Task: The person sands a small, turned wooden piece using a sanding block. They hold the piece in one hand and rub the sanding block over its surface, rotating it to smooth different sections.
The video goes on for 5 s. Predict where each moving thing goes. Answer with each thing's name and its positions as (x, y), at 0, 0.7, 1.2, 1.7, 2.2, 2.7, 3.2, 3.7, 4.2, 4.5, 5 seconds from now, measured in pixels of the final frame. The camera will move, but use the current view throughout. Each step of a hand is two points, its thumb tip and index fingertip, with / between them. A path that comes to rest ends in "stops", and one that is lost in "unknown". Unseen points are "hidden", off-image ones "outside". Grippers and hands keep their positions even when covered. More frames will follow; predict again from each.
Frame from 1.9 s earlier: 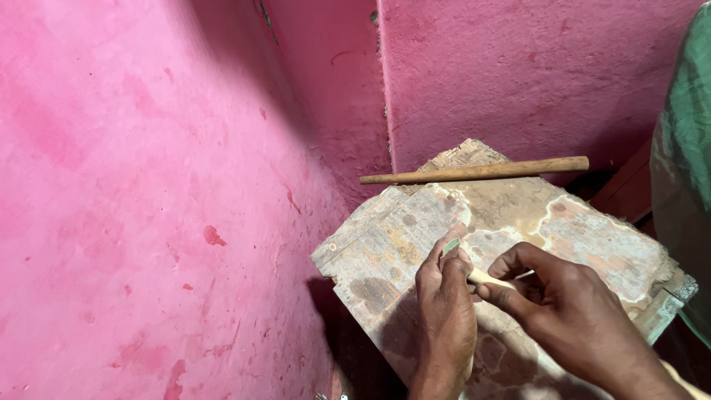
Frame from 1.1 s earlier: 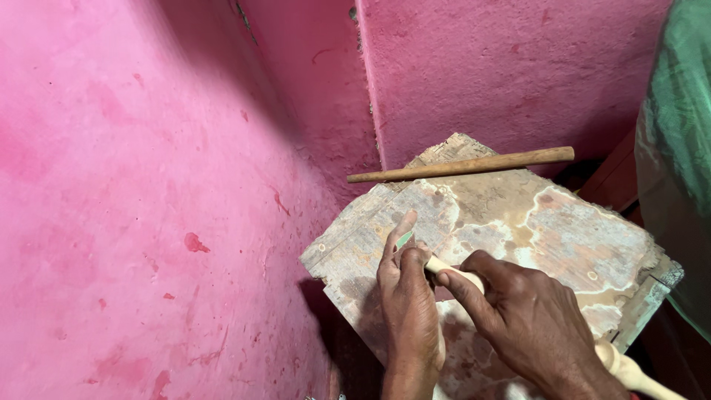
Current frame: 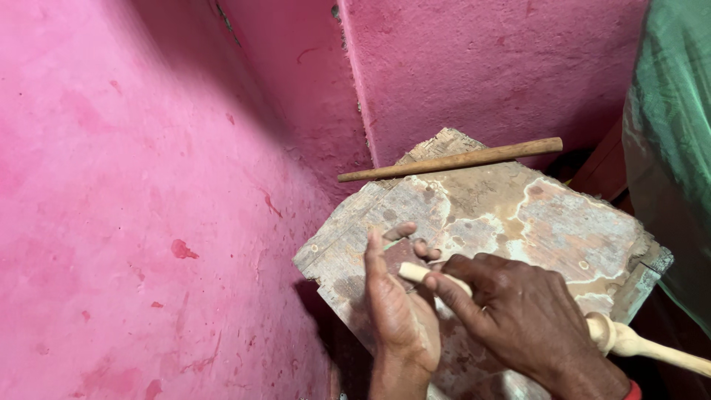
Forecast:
pale turned wooden spindle: (428, 276) (429, 258) (410, 266) (414, 267) (415, 273) (418, 272) (427, 258) (427, 255) (422, 262) (439, 262) (431, 285)
left hand: (366, 237)/(408, 229) (371, 230)/(415, 210) (362, 229)/(410, 206) (363, 231)/(415, 203) (367, 236)/(415, 209) (367, 233)/(418, 209) (373, 232)/(425, 211) (366, 235)/(418, 212) (364, 235)/(414, 206) (361, 236)/(401, 208) (358, 231)/(399, 216)
right hand: (432, 282)/(440, 280) (435, 273)/(445, 280) (423, 275)/(432, 275) (428, 275)/(441, 279) (430, 279)/(440, 284) (429, 279)/(442, 282) (440, 264)/(447, 273) (430, 287)/(413, 249) (437, 277)/(450, 279) (430, 282)/(451, 264) (420, 301)/(436, 284)

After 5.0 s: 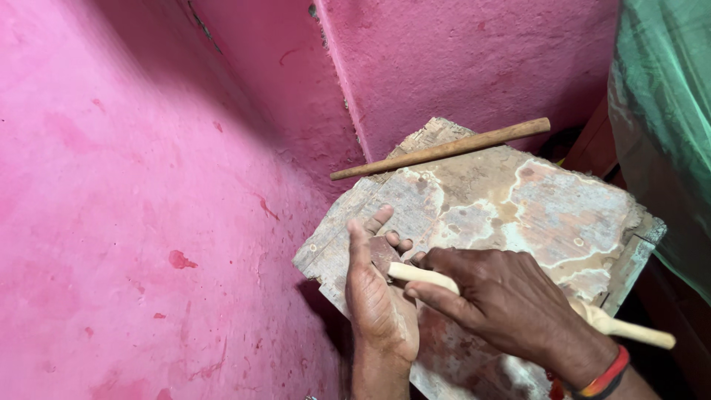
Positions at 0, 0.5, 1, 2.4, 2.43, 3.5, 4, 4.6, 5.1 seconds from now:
pale turned wooden spindle: (424, 277) (429, 265) (418, 260) (416, 264) (411, 275) (409, 275) (409, 270) (405, 288) (405, 284)
reddish-brown sandpaper piece with green backing: (383, 256) (398, 268) (393, 268) (390, 267) stops
left hand: (349, 228)/(390, 211) (375, 222)/(406, 212) (353, 227)/(419, 202) (345, 230)/(399, 198) (343, 231)/(397, 198) (342, 225)/(405, 196) (344, 225)/(409, 199) (342, 221)/(418, 199) (339, 225)/(419, 200)
right hand: (414, 293)/(430, 275) (431, 276)/(445, 282) (430, 274)/(431, 275) (418, 280)/(427, 270) (417, 283)/(423, 271) (417, 280)/(421, 284) (419, 274)/(422, 286) (425, 291)/(436, 308) (422, 281)/(450, 317)

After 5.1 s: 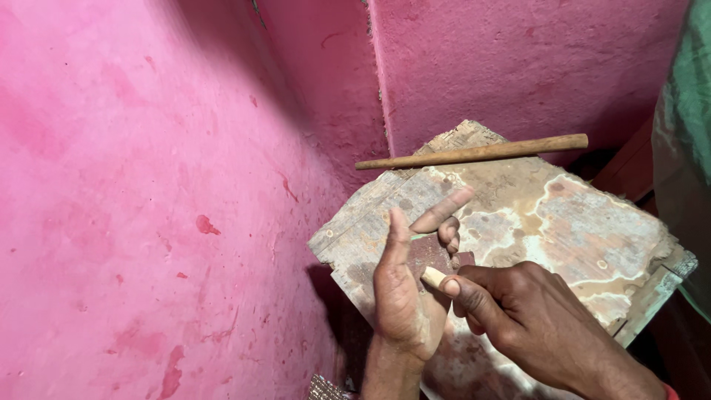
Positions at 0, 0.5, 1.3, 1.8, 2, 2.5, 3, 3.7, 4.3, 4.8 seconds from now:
pale turned wooden spindle: (435, 278) (437, 267) (427, 276) (432, 271) (441, 259) (442, 262) (438, 274) (447, 271) (430, 276) (432, 272)
reddish-brown sandpaper piece with green backing: (428, 256) (418, 252) (406, 253) (413, 255) (417, 258) (418, 258) (420, 257) (426, 258) (417, 255) (417, 255)
left hand: (386, 208)/(468, 194) (378, 213)/(433, 189) (366, 215)/(420, 189) (371, 209)/(443, 190) (377, 212)/(447, 194) (377, 211)/(453, 196) (378, 210)/(453, 195) (393, 210)/(459, 203) (388, 207)/(441, 193) (382, 205)/(442, 191)
right hand: (455, 276)/(477, 315) (439, 280)/(445, 268) (434, 285)/(437, 269) (450, 282)/(452, 295) (452, 276)/(456, 283) (460, 271)/(472, 307) (451, 275)/(475, 317) (466, 264)/(473, 296) (442, 278)/(447, 284) (450, 279)/(453, 285)

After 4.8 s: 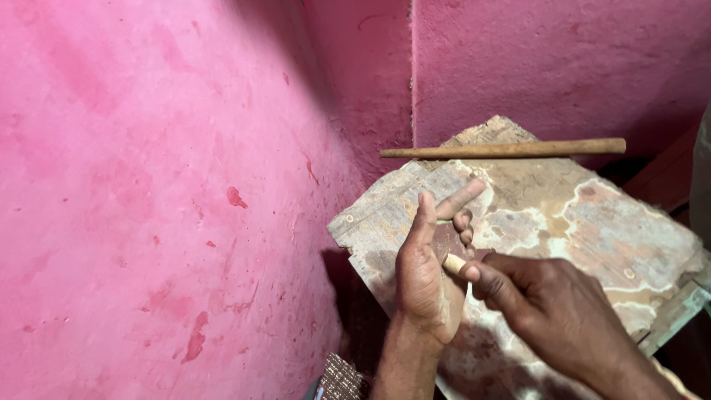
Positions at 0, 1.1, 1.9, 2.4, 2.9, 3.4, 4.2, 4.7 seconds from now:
pale turned wooden spindle: (455, 264) (464, 255) (462, 272) (472, 253) (457, 263) (461, 261) (470, 263) (463, 259)
reddish-brown sandpaper piece with green backing: (448, 244) (457, 247) (463, 247) (461, 249) (456, 243) (449, 241) (444, 243) (452, 243)
left hand: (417, 190)/(478, 182) (427, 194)/(493, 186) (429, 193)/(499, 186) (428, 195)/(498, 186) (422, 195)/(482, 180) (415, 199)/(464, 181) (408, 205)/(452, 186) (415, 198)/(473, 180)
right hand: (475, 272)/(475, 280) (489, 266)/(482, 271) (479, 276)/(495, 321) (493, 264)/(500, 303) (473, 273)/(472, 281) (471, 272)/(481, 271) (466, 275)/(489, 273) (482, 277)/(492, 279)

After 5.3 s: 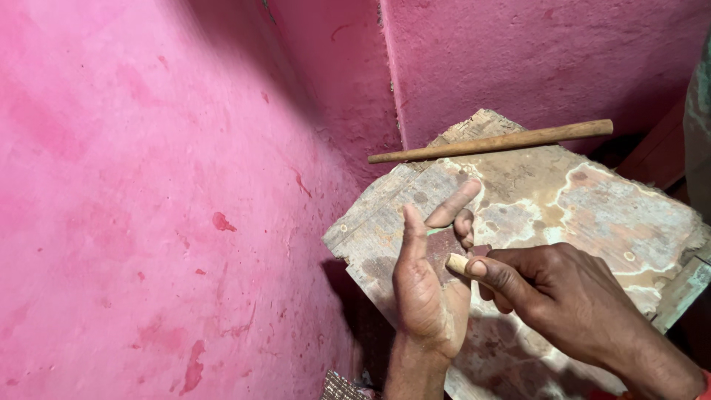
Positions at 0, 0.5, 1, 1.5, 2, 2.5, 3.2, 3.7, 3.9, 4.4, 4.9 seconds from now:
pale turned wooden spindle: (458, 264) (461, 259) (462, 260) (438, 262) (438, 264) (436, 265) (441, 259) (446, 253) (449, 246) (449, 252) (444, 262)
reddish-brown sandpaper piece with green backing: (441, 251) (442, 252) (441, 253) (419, 245) (417, 244) (413, 244) (412, 244) (421, 250) stops
left hand: (397, 207)/(472, 187) (401, 205)/(476, 188) (409, 206)/(472, 192) (379, 208)/(434, 185) (379, 209)/(431, 184) (373, 210)/(427, 184) (371, 212)/(424, 188) (372, 209)/(440, 181) (375, 209)/(446, 184) (378, 205)/(454, 185) (378, 205)/(459, 183)
right hand: (477, 273)/(491, 301) (484, 273)/(501, 304) (484, 262)/(478, 279) (452, 268)/(461, 265) (452, 275)/(456, 259) (452, 274)/(459, 262) (448, 273)/(466, 265) (452, 265)/(466, 261) (462, 260)/(469, 261) (465, 271)/(475, 266) (471, 278)/(468, 276)

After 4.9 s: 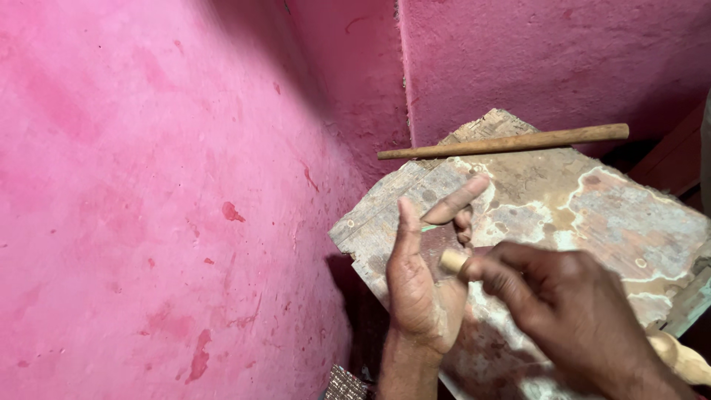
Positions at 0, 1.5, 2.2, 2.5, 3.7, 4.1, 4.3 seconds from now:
pale turned wooden spindle: (454, 261) (452, 275) (489, 241) (506, 237) (454, 249) (430, 266) (443, 250)
reddish-brown sandpaper piece with green backing: (437, 247) (441, 248) (449, 256) (462, 252) (424, 250) (417, 248) (427, 244)
left hand: (392, 201)/(475, 181) (399, 197)/(484, 184) (434, 199)/(484, 204) (510, 233)/(519, 227) (400, 194)/(453, 186) (400, 202)/(433, 169) (397, 204)/(437, 175)
right hand: (482, 279)/(478, 276) (467, 266)/(465, 279) (521, 250)/(512, 274) (533, 237)/(519, 266) (479, 266)/(470, 260) (454, 274)/(449, 269) (457, 276)/(457, 276)

